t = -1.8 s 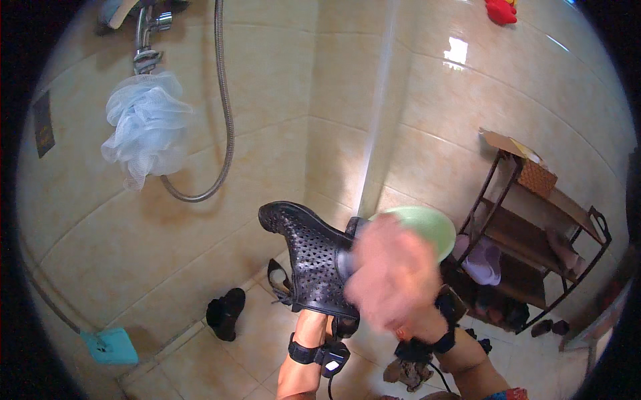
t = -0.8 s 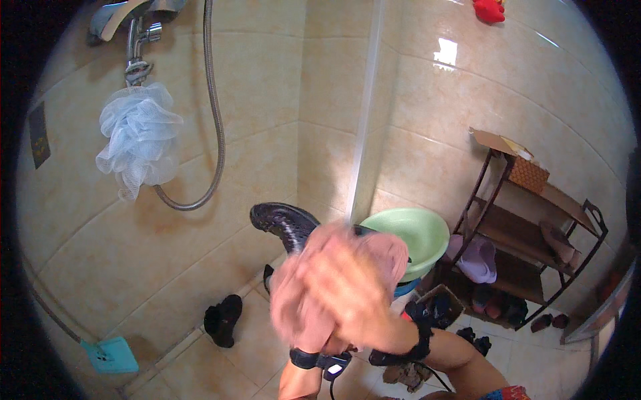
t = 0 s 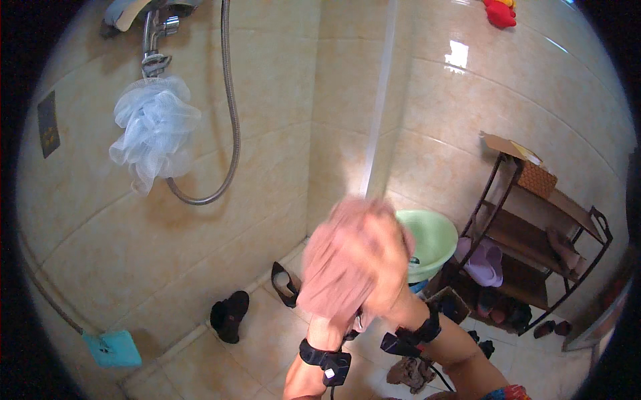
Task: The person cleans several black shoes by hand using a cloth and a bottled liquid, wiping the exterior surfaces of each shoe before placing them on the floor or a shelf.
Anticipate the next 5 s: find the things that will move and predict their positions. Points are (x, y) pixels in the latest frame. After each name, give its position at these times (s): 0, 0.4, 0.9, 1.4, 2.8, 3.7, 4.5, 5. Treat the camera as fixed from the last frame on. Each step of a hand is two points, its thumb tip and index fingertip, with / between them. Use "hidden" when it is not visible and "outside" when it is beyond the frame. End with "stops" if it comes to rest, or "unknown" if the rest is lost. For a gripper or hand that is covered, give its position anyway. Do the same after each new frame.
black perforated ankle boot: (317, 270) (320, 292) (329, 258) (321, 226) (319, 269) (324, 269) (336, 240) (355, 224)
pink cloth: (340, 260) (353, 257) (406, 235) (324, 279) (355, 240) (352, 225) (310, 285) (328, 263)
left hand: (363, 273)/(356, 244) (367, 272)/(360, 242) (368, 262)/(363, 238) (350, 278)/(342, 258) (347, 230)/(340, 235) (353, 258)/(356, 253) (350, 263)/(344, 256) (354, 250)/(363, 241)
right hand: (333, 284)/(331, 254) (345, 254)/(342, 229) (424, 221)/(408, 198) (331, 313)/(332, 271) (349, 254)/(360, 229) (353, 238)/(356, 223) (326, 298)/(329, 286) (346, 278)/(348, 267)

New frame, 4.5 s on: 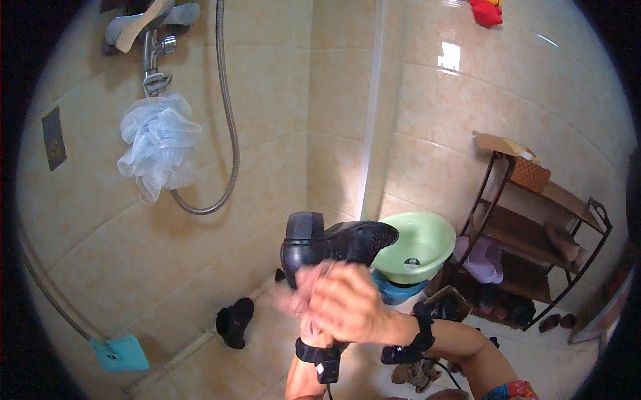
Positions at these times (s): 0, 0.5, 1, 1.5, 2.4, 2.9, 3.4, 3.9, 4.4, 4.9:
black perforated ankle boot: (329, 246) (345, 229) (337, 292) (336, 220) (309, 268) (331, 264) (326, 240) (354, 250) (372, 225) (358, 263)
pink cloth: (306, 288) (320, 266) (336, 225) (321, 267) (353, 241) (408, 262) (366, 263) (368, 226) (326, 268) (357, 213)
left hand: (342, 267)/(337, 261) (345, 254)/(353, 245) (346, 242)/(355, 229) (332, 264)/(340, 249) (337, 260)/(334, 242) (352, 269)/(347, 258) (324, 255)/(332, 243) (337, 260)/(351, 245) (333, 261)/(347, 249) (342, 259)/(361, 246)
right hand: (322, 299)/(323, 288) (337, 279)/(338, 269) (337, 247)/(339, 229) (324, 289)/(318, 279) (343, 255)/(349, 245) (423, 226)/(411, 225) (360, 271)/(368, 262) (359, 245)/(365, 234) (348, 276)/(348, 261) (364, 222)/(366, 212)

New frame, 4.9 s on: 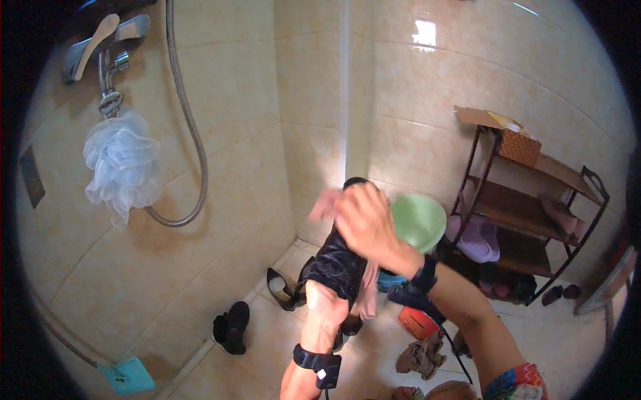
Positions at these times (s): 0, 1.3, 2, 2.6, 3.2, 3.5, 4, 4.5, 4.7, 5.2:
black perforated ankle boot: (339, 260) (332, 266) (314, 283) (285, 324) (319, 299) stops
black perforated ankle boot: (231, 328) (231, 328) (231, 328) (231, 328) (231, 328) (234, 326) (264, 350) (278, 343) stops
pink cloth: (330, 208) (338, 204) (307, 238) (353, 271) (354, 293) (349, 300) (339, 312) (330, 323) (333, 308) (337, 309)
left hand: (323, 257)/(341, 241) (342, 254)/(346, 241) (355, 299)/(355, 295) (259, 349)/(267, 339) (253, 340)/(245, 329) (243, 336)/(233, 322) (271, 364)/(270, 358) (306, 344)/(299, 340) (355, 355)/(333, 335) (339, 340)/(324, 321)
right hand: (339, 216)/(339, 206) (341, 237)/(339, 223) (320, 262)/(316, 247) (357, 263)/(355, 256) (358, 289)/(357, 282) (336, 339)/(326, 330) (321, 365)/(316, 357) (335, 305)/(323, 308) (344, 290)/(326, 291) (347, 290)/(331, 290)

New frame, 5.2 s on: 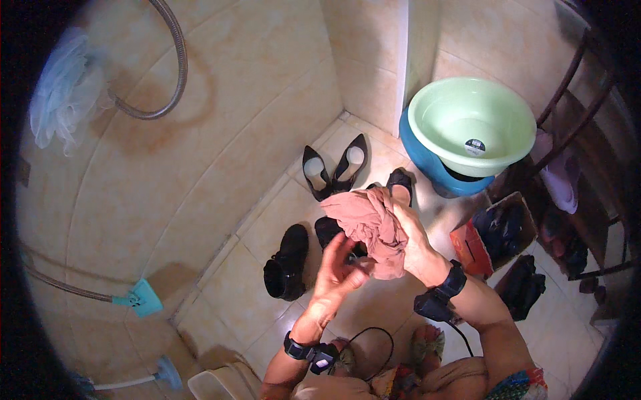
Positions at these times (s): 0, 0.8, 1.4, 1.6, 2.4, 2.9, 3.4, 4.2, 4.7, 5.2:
black perforated ankle boot: (286, 262) (286, 262) (286, 262) (286, 262) (293, 254) (292, 152) (382, 30) (354, 32) (294, 17) (225, 64)
pink cloth: (371, 225) (360, 243) (338, 247) (345, 257) (372, 235) (402, 166) (349, 206) (269, 112) (235, 65) (237, 256)
left hand: (363, 273)/(350, 238) (386, 264)/(356, 227) (321, 251)/(333, 235) (328, 257)/(343, 251) (290, 268)/(289, 258) (298, 185)/(293, 163) (423, 167)/(400, 98) (386, 156)/(381, 111) (360, 159)/(347, 101) (317, 309)/(325, 273)
right hand: (389, 198)/(367, 192) (367, 205)/(346, 227) (340, 284)/(332, 221) (343, 273)/(340, 230) (369, 221)/(362, 223) (378, 178)/(424, 121) (354, 228)/(335, 185) (296, 149)/(230, 106) (261, 125)/(191, 62) (269, 281)/(237, 266)

